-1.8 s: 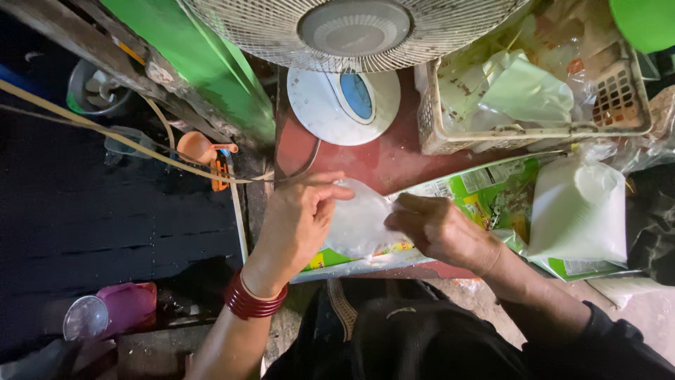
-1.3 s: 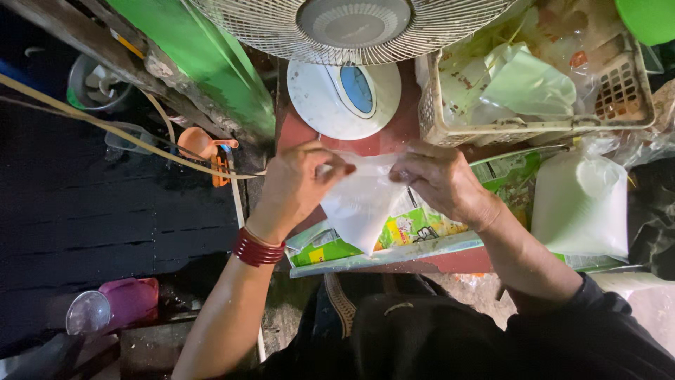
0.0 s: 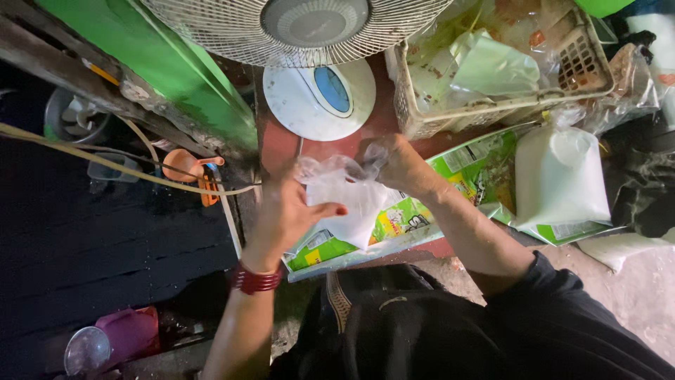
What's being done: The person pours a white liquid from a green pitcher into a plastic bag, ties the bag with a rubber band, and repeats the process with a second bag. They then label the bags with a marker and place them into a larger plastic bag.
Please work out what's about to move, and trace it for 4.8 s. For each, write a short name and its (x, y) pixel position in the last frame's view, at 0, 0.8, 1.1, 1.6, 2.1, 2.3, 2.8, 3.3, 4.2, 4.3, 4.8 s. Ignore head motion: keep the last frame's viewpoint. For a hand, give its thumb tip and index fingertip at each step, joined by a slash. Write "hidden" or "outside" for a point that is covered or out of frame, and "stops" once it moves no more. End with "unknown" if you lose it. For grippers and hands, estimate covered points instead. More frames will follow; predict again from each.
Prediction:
filled white plastic bag: (346, 206) (354, 201) (351, 201) (354, 198) (347, 196) (345, 199) (356, 192) (357, 194) (349, 196) (360, 201) (374, 210)
thin yellow tie strip: hidden hidden hidden (494, 24) (416, 94) (386, 122) (311, 190) (326, 175) (324, 202) (321, 205) (366, 196)
left hand: (347, 202)/(324, 154) (347, 205)/(353, 186) (340, 202)/(346, 189) (353, 211)/(361, 188) (334, 185)/(341, 176) (328, 187)/(337, 184) (356, 190)/(365, 188) (352, 206)/(351, 182) (355, 219)/(356, 210) (362, 220)/(365, 211) (368, 218)/(372, 209)
right hand: (351, 175)/(357, 171) (445, 84)/(430, 79) (479, 28)/(453, 27) (515, 31)/(505, 38) (474, 42)/(469, 42) (524, 9)/(504, 21) (374, 208)/(376, 225) (395, 240)/(346, 248) (403, 170)/(356, 171) (356, 182)/(330, 182) (341, 191)/(330, 188)

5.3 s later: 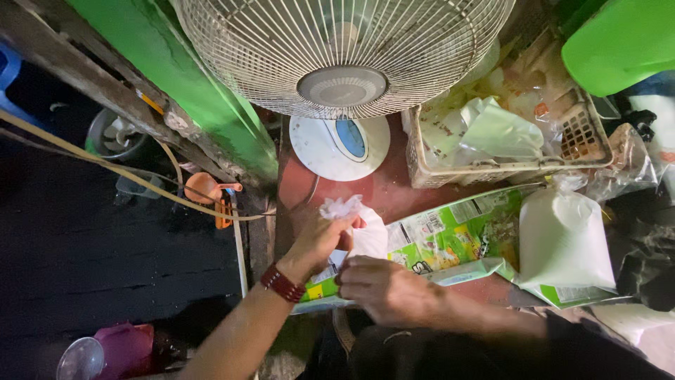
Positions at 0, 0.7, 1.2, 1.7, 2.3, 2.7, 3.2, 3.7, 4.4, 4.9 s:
filled white plastic bag: (359, 232) (363, 260) (378, 261) (364, 244) (366, 240) (377, 267) (373, 245) (362, 237) (382, 268) (374, 252)
thin yellow tie strip: (347, 235) (309, 227) (320, 236) (388, 245) (377, 256) (333, 203) (383, 206) (361, 239) (368, 221) (372, 209)
left hand: (354, 216)/(359, 227) (351, 251)/(359, 243) (368, 255)/(373, 251) (360, 260)/(366, 251) (364, 237)/(369, 235) (368, 267)/(369, 261) (369, 270)/(378, 256) (351, 215)/(356, 222) (380, 281)/(380, 263) (381, 272)/(386, 263)
right hand: (363, 297)/(347, 288) (345, 239)/(343, 233) (347, 228)/(338, 226) (393, 213)/(385, 217) (348, 319)/(337, 310) (357, 233)/(348, 226) (386, 217)/(383, 221) (377, 287)/(366, 281) (353, 234)/(347, 231) (379, 224)/(376, 230)

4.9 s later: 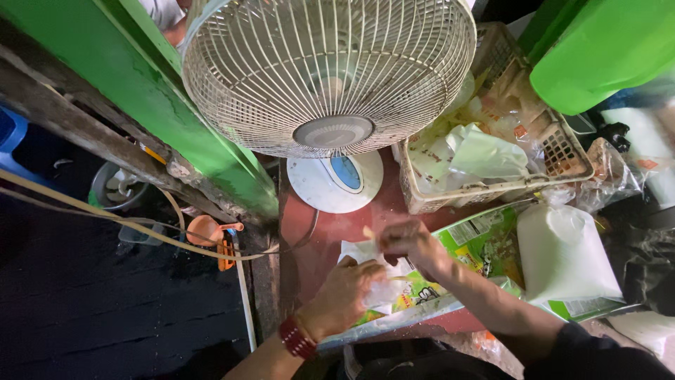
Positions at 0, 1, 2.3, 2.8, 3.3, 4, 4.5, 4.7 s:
filled white plastic bag: (378, 279) (369, 284) (370, 278) (362, 273) (365, 280) (374, 273) (382, 275) (376, 274)
thin yellow tie strip: (371, 236) hidden (358, 248) (367, 258) (355, 247) (378, 258) (387, 265) (389, 274)
left hand: (386, 299)/(390, 289) (357, 263)/(359, 257) (363, 267)/(358, 256) (343, 272)/(349, 251) (347, 267)/(353, 253) (372, 273)/(370, 263) (373, 267)/(372, 253) (373, 268)/(376, 256)
right hand: (380, 251)/(377, 257) (362, 259)/(354, 246) (365, 255)/(356, 247) (385, 257)/(381, 253) (372, 262)/(362, 252) (378, 249)/(375, 247) (394, 266)/(388, 265) (396, 265)/(389, 271)

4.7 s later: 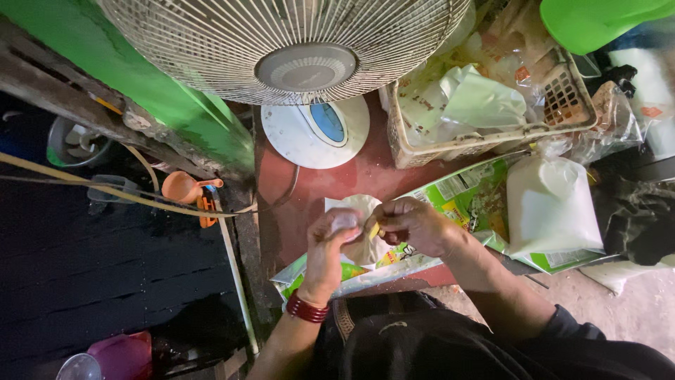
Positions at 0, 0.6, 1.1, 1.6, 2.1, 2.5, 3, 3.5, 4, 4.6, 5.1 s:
filled white plastic bag: (359, 230) (348, 230) (350, 223) (355, 235) (354, 239) (356, 245) (358, 226) (366, 195) (352, 204) stops
filled white plastic bag: (552, 205) (552, 205) (552, 205) (552, 205) (552, 205) (552, 205) (552, 205) (552, 205) (552, 211) (513, 201) (429, 225)
thin yellow tie strip: (372, 229) (346, 228) (339, 213) (332, 189) (331, 207) (329, 214) (358, 215) hidden hidden hidden hidden
left hand: (356, 224)/(358, 212) (326, 198)/(326, 193) (325, 185)/(323, 187) (343, 202)/(348, 204) (342, 210)/(345, 211) (343, 218)/(347, 218) (333, 197)/(335, 190) (361, 210)/(333, 189) (446, 241)/(444, 226) (525, 246)/(518, 214) (438, 281)/(408, 228)
right hand: (379, 220)/(372, 227) (373, 241)/(365, 241) (364, 242)/(360, 240) (363, 192)/(359, 196) (361, 215)/(346, 201) (372, 236)/(356, 203) (395, 246)/(391, 234) (372, 209)/(380, 184) (560, 228)/(564, 198) (526, 215)/(522, 210) (452, 232)/(449, 231)

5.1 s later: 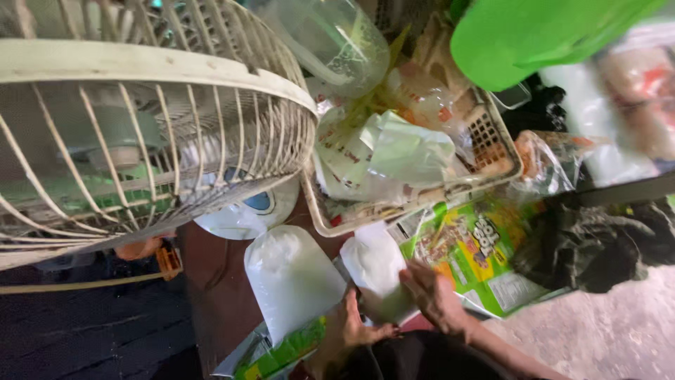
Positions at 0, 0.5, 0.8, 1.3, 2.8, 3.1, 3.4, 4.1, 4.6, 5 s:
white marker with red tip: hidden hidden (387, 198) (387, 198) (359, 221) (400, 175) (380, 310) outside (285, 316) (278, 325)
red marker cap: hidden hidden (410, 190) (410, 190) hidden (416, 180) (376, 305) (325, 362) (321, 333) (322, 344)
bunch of empty translucent plastic bags: (409, 151) (409, 151) (420, 143) (414, 119) (421, 124) stops
left hand: (394, 328)/(360, 272) (357, 245)/(357, 233) (354, 233)/(354, 224) (369, 220)/(359, 232) (342, 261)/(355, 248) (335, 256)/(341, 234) (375, 319)/(381, 292) (319, 359)/(328, 373) (325, 333)/(317, 330) (324, 345)/(316, 339)
right hand: (402, 274)/(402, 268) (357, 199)/(357, 207) (368, 132)/(364, 141) (413, 159)/(412, 155) (377, 227)/(362, 218) (373, 147)/(369, 135) (399, 252)/(397, 239) (337, 284)/(322, 316) (301, 281)/(291, 262) (299, 288)/(286, 276)

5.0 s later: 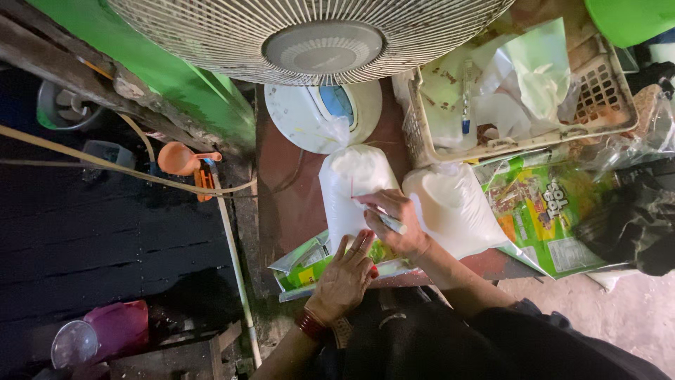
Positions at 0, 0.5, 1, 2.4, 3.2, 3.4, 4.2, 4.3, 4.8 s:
white marker with red tip: (383, 217) (386, 251) (421, 254) (486, 288) (486, 292) (479, 280) (464, 197) (462, 186) (453, 133)
red marker cap: (373, 272) (370, 281) (372, 286) (420, 253) (419, 274) (427, 286) (450, 194) (453, 182) (470, 112)
left hand: (376, 274)/(367, 268) (375, 281)/(366, 264) (373, 288)/(365, 275) (417, 259)/(424, 246) (413, 274)/(420, 275) (425, 286)/(430, 290) (447, 207)/(444, 171) (434, 209)/(437, 181) (424, 186)/(432, 171)
right hand: (369, 212)/(359, 198) (374, 246)/(366, 231) (407, 240)/(400, 230) (471, 273)/(470, 260) (457, 312)/(445, 290) (463, 286)/(440, 286) (465, 131)/(450, 115) (474, 114)/(488, 87) (564, 84)/(565, 78)

